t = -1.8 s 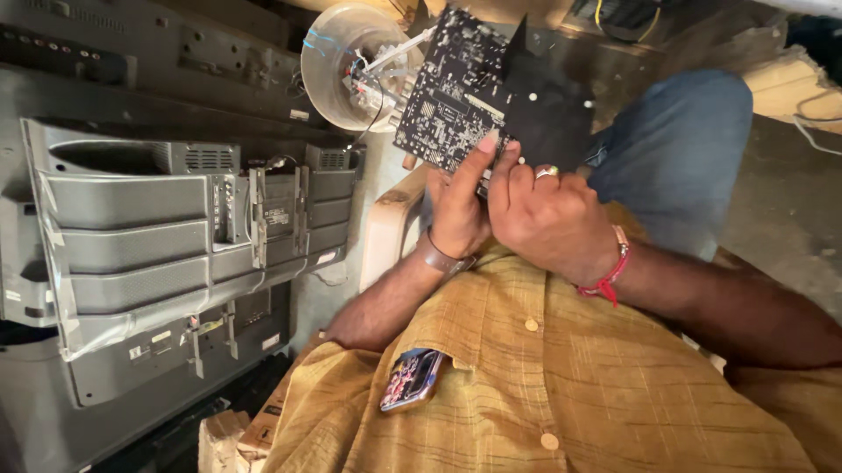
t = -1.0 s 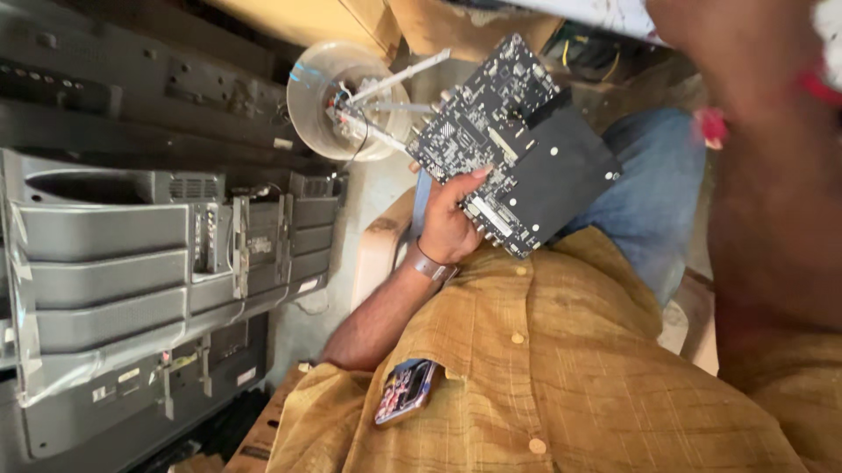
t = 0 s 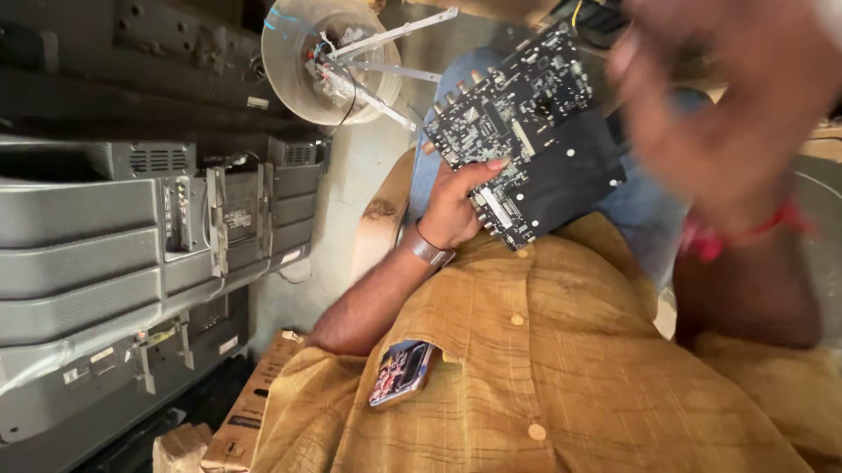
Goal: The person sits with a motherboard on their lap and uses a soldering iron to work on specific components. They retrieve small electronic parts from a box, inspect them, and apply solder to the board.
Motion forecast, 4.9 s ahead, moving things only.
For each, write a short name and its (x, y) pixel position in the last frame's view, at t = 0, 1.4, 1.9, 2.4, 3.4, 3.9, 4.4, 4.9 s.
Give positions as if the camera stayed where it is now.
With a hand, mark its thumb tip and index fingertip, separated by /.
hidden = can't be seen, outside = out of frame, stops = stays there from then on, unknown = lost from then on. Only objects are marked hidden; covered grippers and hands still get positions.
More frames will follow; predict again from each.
black motherboard: (526, 137) (539, 149) (535, 149) stops
left hand: (493, 170)/(498, 136) (505, 178)/(516, 149) (500, 180)/(510, 148) (499, 179)/(510, 145) (497, 179)/(505, 139) (494, 179)/(501, 152) (497, 176)/(502, 141) (489, 180)/(499, 148)

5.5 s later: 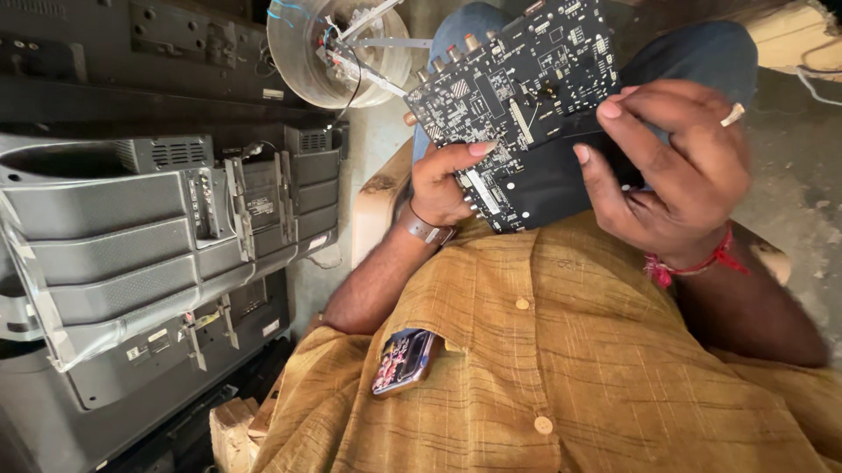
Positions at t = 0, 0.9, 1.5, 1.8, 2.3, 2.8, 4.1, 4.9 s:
black motherboard: (522, 116) (526, 106) (537, 96) (538, 96) (577, 109) (583, 155) (608, 53) (603, 19)
left hand: (479, 151)/(494, 106) (480, 149)/(490, 94) (484, 151)/(493, 92) (486, 150)/(494, 89) (518, 189)/(530, 150) (515, 216)/(556, 148) (460, 145)/(371, 93) (556, 165)/(451, 16)
right hand: (578, 141)/(602, 110) (604, 149)/(711, 37) (605, 152)/(647, 57) (605, 151)/(643, 60) (602, 142)/(636, 61) (626, 181)/(648, 116) (648, 127)/(650, 124) (646, 93)/(626, 81)

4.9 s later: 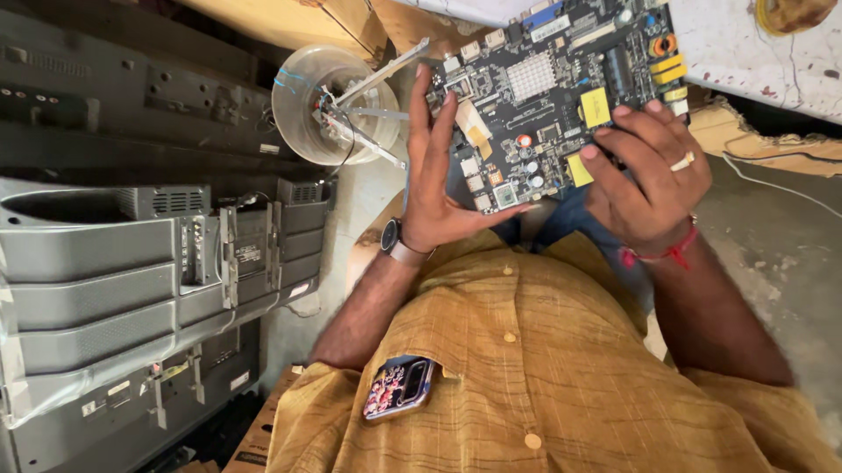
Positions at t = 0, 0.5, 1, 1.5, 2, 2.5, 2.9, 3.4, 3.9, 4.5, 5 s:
left hand: (532, 212)/(451, 95) (535, 206)/(469, 106) (539, 211)/(476, 124) (514, 211)/(508, 178) (512, 203)/(513, 190) (506, 191)/(507, 188) (507, 190)/(506, 189) (505, 190)/(513, 190) (521, 207)/(519, 191) (519, 206)/(514, 198) (516, 207)/(518, 201)
right hand: (599, 157)/(583, 147) (654, 66)/(644, 32) (639, 55)/(662, 13) (547, 195)/(554, 183) (544, 210)/(530, 195) (535, 212)/(537, 193) (545, 208)/(534, 204) (547, 200)/(545, 197) (546, 208)/(558, 189) (536, 203)/(547, 190) (546, 202)/(557, 187)

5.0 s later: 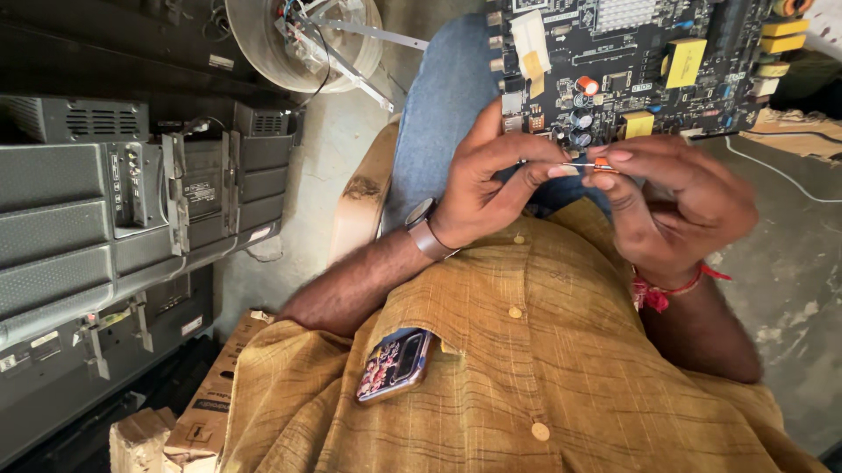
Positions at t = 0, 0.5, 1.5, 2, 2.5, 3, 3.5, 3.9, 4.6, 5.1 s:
small orange capacitor: (601, 163) (602, 161) (632, 100) (629, 100) (624, 101) (613, 105) (619, 104) (627, 101) (609, 102) (625, 100)
left hand: (554, 167)/(557, 160) (556, 169)/(561, 164) (560, 178)/(535, 120) (558, 177)/(538, 119) (557, 174)/(538, 119) (554, 172)/(536, 118) (553, 171)/(536, 116) (553, 171)/(537, 113) stops
right hand: (598, 166)/(616, 149) (603, 164)/(619, 147) (634, 114)/(652, 114) (627, 115)/(648, 120) (624, 113)/(646, 115) (606, 119)/(630, 125) (613, 118)/(645, 137) (622, 114)/(642, 117) (602, 118)/(624, 121) (623, 113)/(640, 114)

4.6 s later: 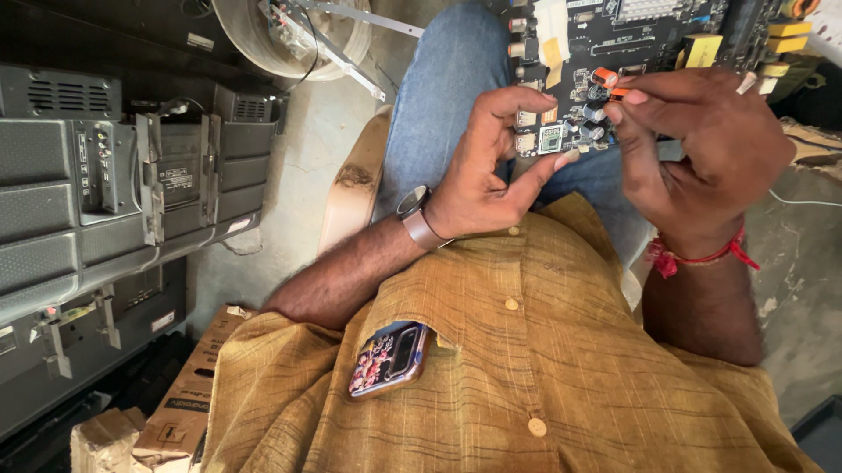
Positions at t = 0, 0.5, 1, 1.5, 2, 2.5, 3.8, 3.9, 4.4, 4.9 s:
black motherboard: (653, 47) (652, 47) (654, 48) (651, 49) (660, 49) (723, 14) (747, 19) stops
small orange capacitor: (620, 92) (636, 90) (634, 90) (631, 90) (642, 87) (725, 52) hidden hidden hidden hidden
left hand: (557, 161)/(543, 98) (557, 158)/(541, 97) (556, 159)/(541, 98) (558, 162)/(541, 83) (564, 161)/(555, 69) (593, 122)/(604, 19) (610, 115)/(715, 25) (608, 116)/(712, 26) (618, 114)/(710, 26) (595, 114)/(723, 36)
right hand: (612, 108)/(635, 112) (632, 104)/(651, 105) (622, 104)/(647, 106) (627, 104)/(648, 109) (639, 98)/(658, 103) (726, 55)/(745, 58) (737, 40)/(747, 37) (733, 40)/(745, 38) (724, 44)/(730, 40) (714, 46)/(770, 25)

